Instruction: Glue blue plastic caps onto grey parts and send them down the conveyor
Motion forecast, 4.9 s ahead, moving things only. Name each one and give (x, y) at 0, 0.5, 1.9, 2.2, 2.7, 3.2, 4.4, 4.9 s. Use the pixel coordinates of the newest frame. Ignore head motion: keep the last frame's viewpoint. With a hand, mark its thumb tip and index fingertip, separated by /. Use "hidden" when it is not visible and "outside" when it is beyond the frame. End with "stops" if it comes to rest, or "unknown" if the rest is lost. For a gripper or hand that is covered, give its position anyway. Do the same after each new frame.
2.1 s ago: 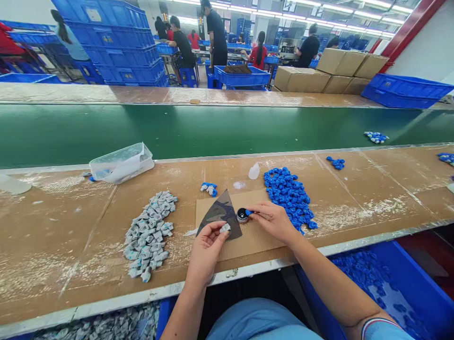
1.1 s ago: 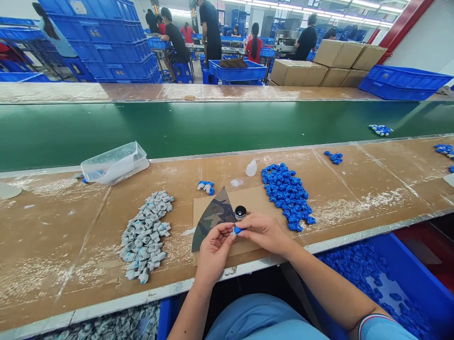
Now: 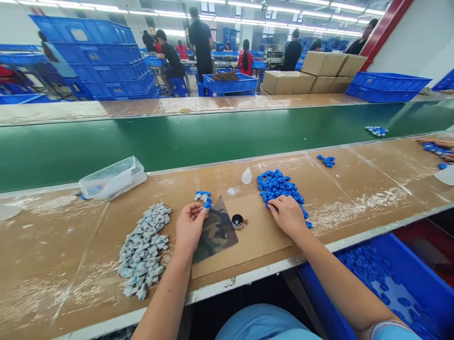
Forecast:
small grey plastic part: hidden hidden (229, 238) (231, 244) (233, 249) (209, 219) hidden hidden
blue plastic cap: hidden (269, 209) (247, 216) (235, 240) (237, 245) (213, 215) hidden hidden
small grey plastic part: hidden hidden hidden hidden hidden hidden (210, 227) (227, 236)
left hand: (210, 207)/(202, 206) (170, 217)/(173, 215) (231, 241)/(228, 235) (234, 246)/(229, 237) (237, 249)/(231, 240) (215, 217)/(207, 213) (215, 230)/(209, 227) (231, 235)/(228, 231)
right hand: (271, 204)/(268, 205) (269, 207)/(267, 208) (249, 218)/(241, 213) (238, 241)/(231, 239) (237, 249)/(235, 246) (276, 209)/(273, 209) (252, 219)/(246, 212) (247, 218)/(239, 216)

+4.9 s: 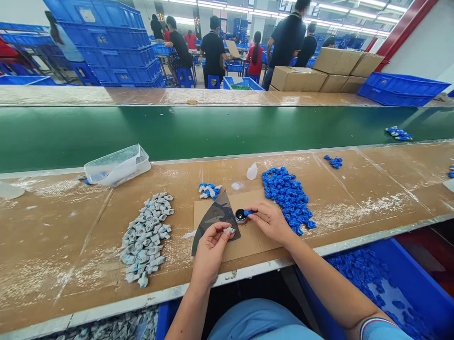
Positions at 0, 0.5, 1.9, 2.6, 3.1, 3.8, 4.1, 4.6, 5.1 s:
small grey plastic part: hidden hidden hidden (196, 216) (230, 230) (230, 231) (230, 230) (231, 234) (233, 238)
blue plastic cap: hidden hidden hidden (258, 211) (253, 214) (248, 212) (250, 211) (237, 232) (237, 234)
left hand: (233, 230)/(230, 226) (235, 234)/(231, 229) (205, 206)/(204, 198) (198, 219)/(199, 212) (231, 234)/(232, 225) (233, 234)/(232, 226) (233, 234)/(231, 228) (234, 237)/(231, 227) (237, 239)/(232, 232)
right hand: (250, 214)/(242, 211) (248, 223)/(244, 219) (272, 196)/(271, 195) (254, 212)/(251, 208) (251, 214)/(245, 211) (250, 213)/(243, 212) (249, 214)/(246, 210) (240, 234)/(234, 230) (237, 239)/(234, 235)

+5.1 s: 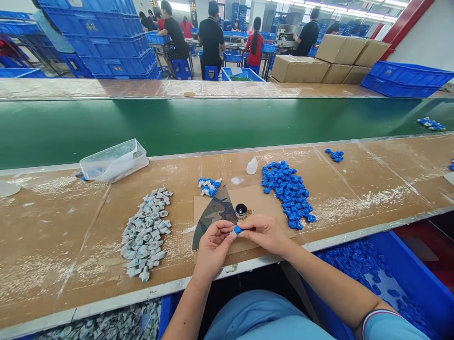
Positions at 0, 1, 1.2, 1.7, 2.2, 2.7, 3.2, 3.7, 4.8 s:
blue plastic cap: (238, 230) (211, 201) (211, 201) (211, 201) (211, 201) (211, 201) (211, 201) (211, 201) hidden
small grey plastic part: hidden hidden hidden (224, 224) (228, 229) (231, 227) (234, 230) (233, 230) (201, 204)
blue plastic cap: hidden (265, 190) (264, 193) (249, 208) (247, 208) (247, 207) (239, 228) (237, 226) (206, 204)
left hand: (238, 234)/(232, 227) (165, 214)/(171, 208) (166, 211)/(171, 208) (223, 220)/(225, 219) (232, 228)/(234, 223) (235, 229)/(232, 223) (237, 233)/(233, 225) (234, 229)/(228, 223) (171, 200)/(175, 197)
right hand: (237, 233)/(234, 230) (266, 192)/(261, 189) (264, 194)/(259, 192) (252, 209)/(243, 206) (250, 209)/(240, 206) (251, 208)/(241, 204) (241, 228)/(232, 226) (242, 229)/(233, 221) (258, 205)/(254, 201)

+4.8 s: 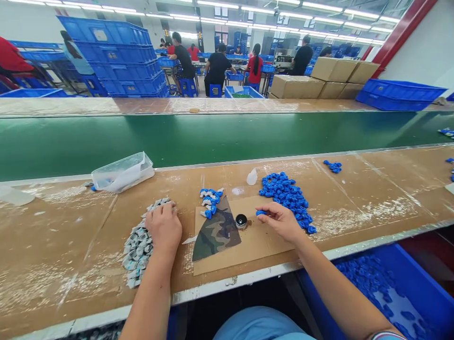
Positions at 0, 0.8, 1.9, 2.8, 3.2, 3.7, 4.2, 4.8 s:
small grey plastic part: hidden (232, 237) (236, 245) (204, 208) (193, 196) stops
blue plastic cap: (260, 213) (248, 218) (240, 241) (203, 211) (190, 201) stops
small grey plastic part: hidden hidden hidden hidden (160, 237) (173, 235) (224, 236) (227, 238)
blue plastic cap: hidden hidden hidden (279, 207) (275, 205) (261, 211) (249, 216) (249, 216)
left hand: (174, 209)/(178, 206) (237, 239)/(234, 232) (239, 244)/(233, 237) (194, 219)/(194, 210) (162, 241)/(164, 236) (175, 239)/(175, 231) (227, 239)/(223, 235) (231, 241)/(228, 234)
right hand: (258, 215)/(254, 211) (249, 218)/(242, 215) (240, 245)/(236, 241) (279, 208)/(275, 207) (274, 208)/(272, 206) (261, 215)/(257, 211) (251, 219)/(244, 214) (250, 218)/(243, 215)

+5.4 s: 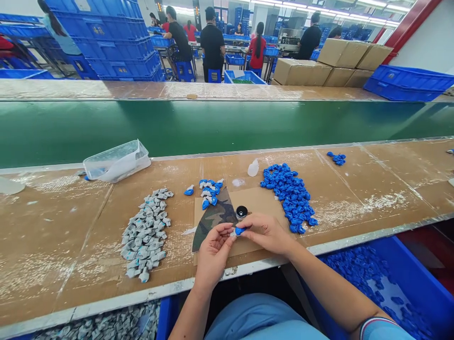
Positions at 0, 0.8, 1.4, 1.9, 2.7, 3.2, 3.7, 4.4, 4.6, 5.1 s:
small grey plastic part: (233, 233) (211, 216) hidden hidden hidden hidden hidden hidden hidden hidden
blue plastic cap: (239, 230) (215, 212) hidden hidden hidden hidden hidden hidden hidden hidden
small grey plastic part: hidden hidden hidden (172, 217) (231, 228) (232, 230) (234, 234) (233, 233) (211, 216) hidden
blue plastic cap: hidden hidden (279, 195) (262, 208) (248, 210) (247, 216) (238, 232) (238, 229) (215, 213) hidden
left hand: (236, 236)/(232, 226) (216, 215)/(208, 211) (177, 220)/(177, 214) (173, 221)/(176, 217) (232, 231)/(231, 226) (233, 234)/(231, 225) (237, 238)/(233, 227) (235, 231)/(230, 224) (216, 217)/(210, 212) (167, 227)/(166, 221)
right hand: (240, 232)/(235, 230) (272, 197)/(268, 198) (279, 195)/(277, 194) (260, 208)/(257, 207) (250, 211)/(241, 207) (249, 219)/(242, 214) (239, 234)/(236, 231) (249, 222)/(244, 217) (277, 194)/(273, 192) (275, 196)/(272, 194)

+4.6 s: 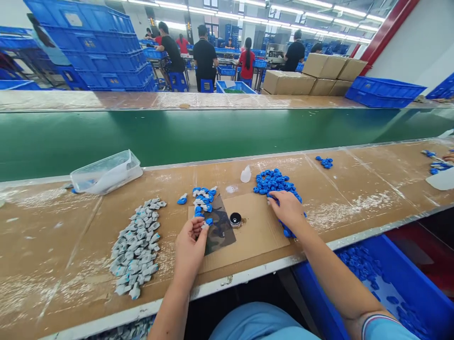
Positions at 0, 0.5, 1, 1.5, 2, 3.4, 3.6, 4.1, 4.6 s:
small grey plastic part: hidden hidden (162, 232) (218, 235) (221, 236) (231, 239) (229, 243) (230, 244) (197, 218)
blue plastic cap: hidden hidden (262, 204) (259, 206) (243, 215) (236, 235) (233, 239) (233, 239) (201, 214)
left hand: (211, 225)/(204, 221) (160, 238)/(160, 232) (163, 233)/(164, 227) (224, 239)/(220, 230) (224, 240)/(223, 230) (232, 242)/(227, 235) (233, 244)/(229, 235) (234, 243)/(226, 235) (203, 221)/(193, 214)
right hand: (270, 199)/(266, 197) (269, 202)/(266, 199) (258, 204)/(258, 205) (260, 209)/(253, 205) (245, 217)/(238, 215) (238, 236)/(232, 233) (236, 241)/(230, 239) (232, 244)/(228, 239) (275, 207)/(275, 207)

